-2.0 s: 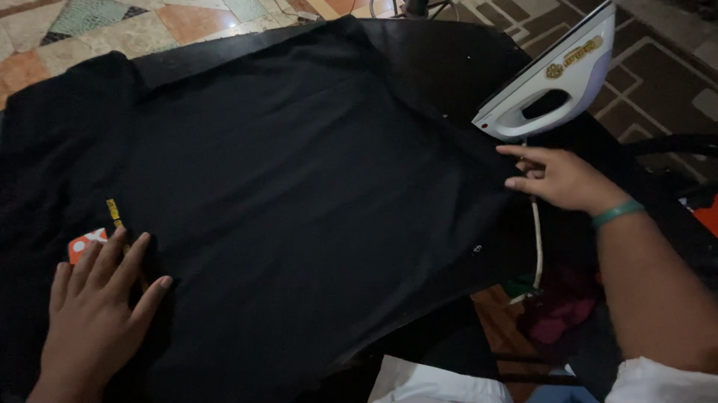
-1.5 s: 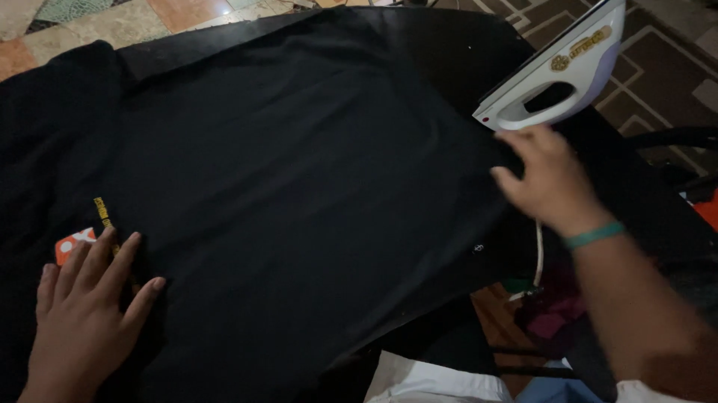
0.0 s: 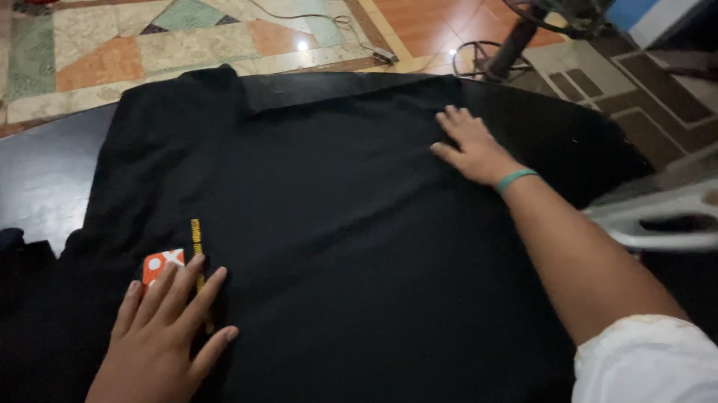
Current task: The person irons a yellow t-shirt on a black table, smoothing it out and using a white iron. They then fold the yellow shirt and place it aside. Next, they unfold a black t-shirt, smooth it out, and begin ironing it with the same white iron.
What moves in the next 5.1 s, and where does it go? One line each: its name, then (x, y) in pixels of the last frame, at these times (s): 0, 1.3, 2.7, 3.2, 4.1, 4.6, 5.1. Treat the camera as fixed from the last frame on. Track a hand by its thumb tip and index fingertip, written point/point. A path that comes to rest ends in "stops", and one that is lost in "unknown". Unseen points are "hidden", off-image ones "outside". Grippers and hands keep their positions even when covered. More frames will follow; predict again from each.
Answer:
black t-shirt with orange logo: (320, 252) (320, 252) (320, 252) (356, 265) (363, 264) (345, 255) (345, 255)
left hand: (230, 338)/(221, 273) (235, 332)/(229, 274) outside outside outside (215, 373)/(209, 365) (186, 351)/(177, 330)
right hand: (434, 148)/(438, 115) (492, 245)/(501, 201) (547, 292)/(570, 246) (545, 296)/(568, 258) (548, 305)/(569, 259) (508, 294)/(524, 235) (492, 263)/(510, 223)

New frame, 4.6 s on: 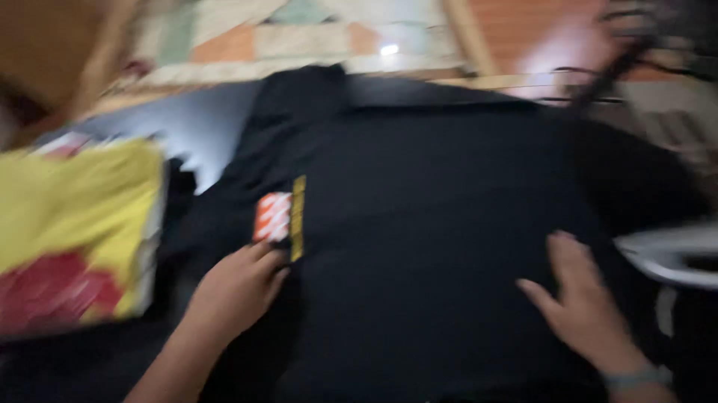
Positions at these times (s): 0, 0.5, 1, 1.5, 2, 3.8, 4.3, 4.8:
white and lilac iron: (679, 253) (679, 253) (679, 253) (679, 253) (679, 253) hidden (541, 302) (494, 302)
left hand: (286, 277)/(282, 272) (264, 265)/(260, 249) (291, 283)/(299, 244) (285, 288)/(299, 246) (420, 308)/(442, 270) (266, 338)/(269, 297) (218, 394)/(201, 391) outside/(261, 392)
right hand: (527, 287)/(554, 241) (518, 258)/(544, 228) (526, 257)/(559, 232) (562, 280)/(585, 245) outside unknown

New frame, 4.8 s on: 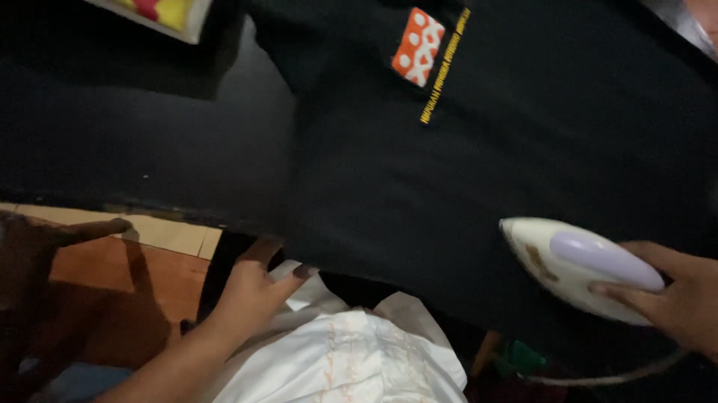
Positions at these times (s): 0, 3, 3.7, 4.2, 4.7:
white and lilac iron: (583, 270) (606, 302) (588, 298) (596, 245) (534, 260)
black t-shirt with orange logo: (505, 146) hidden (468, 139) (479, 144) (485, 147)
right hand: (595, 287)/(607, 257) (645, 350)/(627, 294) (630, 348)/(601, 289) (616, 256)/(641, 219) (576, 307)/(565, 245)

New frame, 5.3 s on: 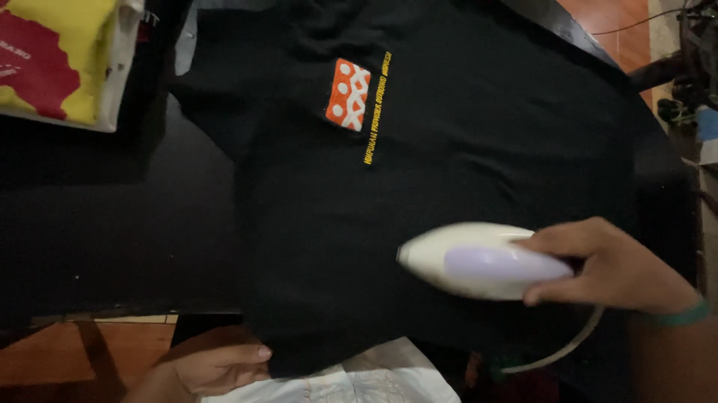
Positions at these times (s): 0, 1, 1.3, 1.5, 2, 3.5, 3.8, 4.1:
white and lilac iron: (488, 262) (417, 253) (418, 211) (397, 240) (372, 204) (348, 211) (356, 245) (385, 206)
black t-shirt with orange logo: (443, 168) (448, 170) (456, 153) (455, 166) (461, 145) (459, 143) (458, 157) (461, 144)
left hand: (265, 349)/(298, 354) (270, 354)/(290, 365) (269, 355)/(300, 355) (270, 357)/(300, 357) (267, 362)/(300, 357) stops
right hand: (532, 299)/(512, 240) (462, 293)/(439, 233) (441, 223)/(442, 176) (441, 282)/(419, 222) (391, 220)/(386, 162) (378, 234)/(364, 174) (397, 278)/(362, 227) (407, 228)/(397, 171)

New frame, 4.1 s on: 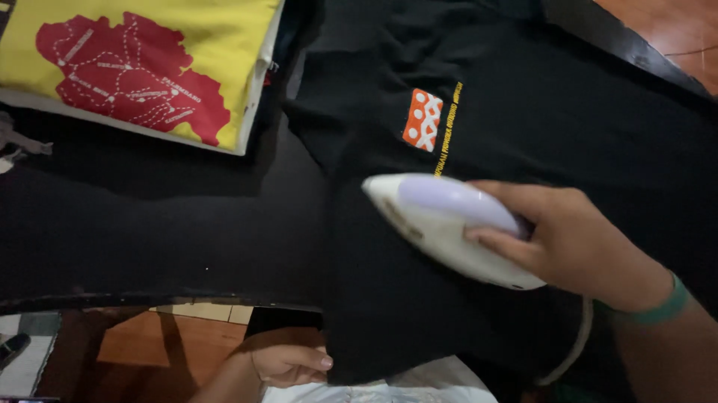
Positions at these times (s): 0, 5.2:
white and lilac iron: (452, 226) (717, 357)
right hand: (474, 247)/(464, 194) outside/(716, 342)

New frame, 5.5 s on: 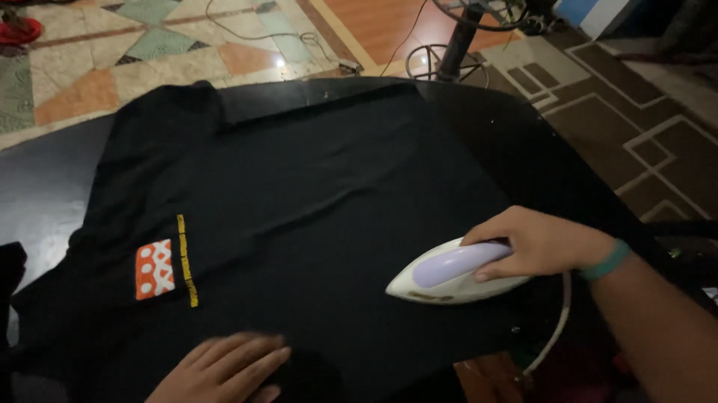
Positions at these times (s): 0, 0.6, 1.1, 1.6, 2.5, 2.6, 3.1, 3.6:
white and lilac iron: (460, 272) (408, 243) (456, 179) (497, 179) (507, 219) (513, 213) (530, 204) (462, 272)
left hand: (275, 391)/(288, 349) (292, 367)/(306, 302) (283, 367)/(301, 308) (287, 361)/(301, 305) (284, 365)/(304, 304) (285, 366)/(306, 306) (284, 367)/(303, 310) (279, 362)/(297, 311)
right hand: (478, 282)/(458, 256) (412, 243)/(415, 216) (452, 152)/(484, 157) (495, 147)/(520, 160) (507, 196)/(537, 202) (514, 188)/(543, 195) (531, 185)/(552, 178) (491, 281)/(483, 243)

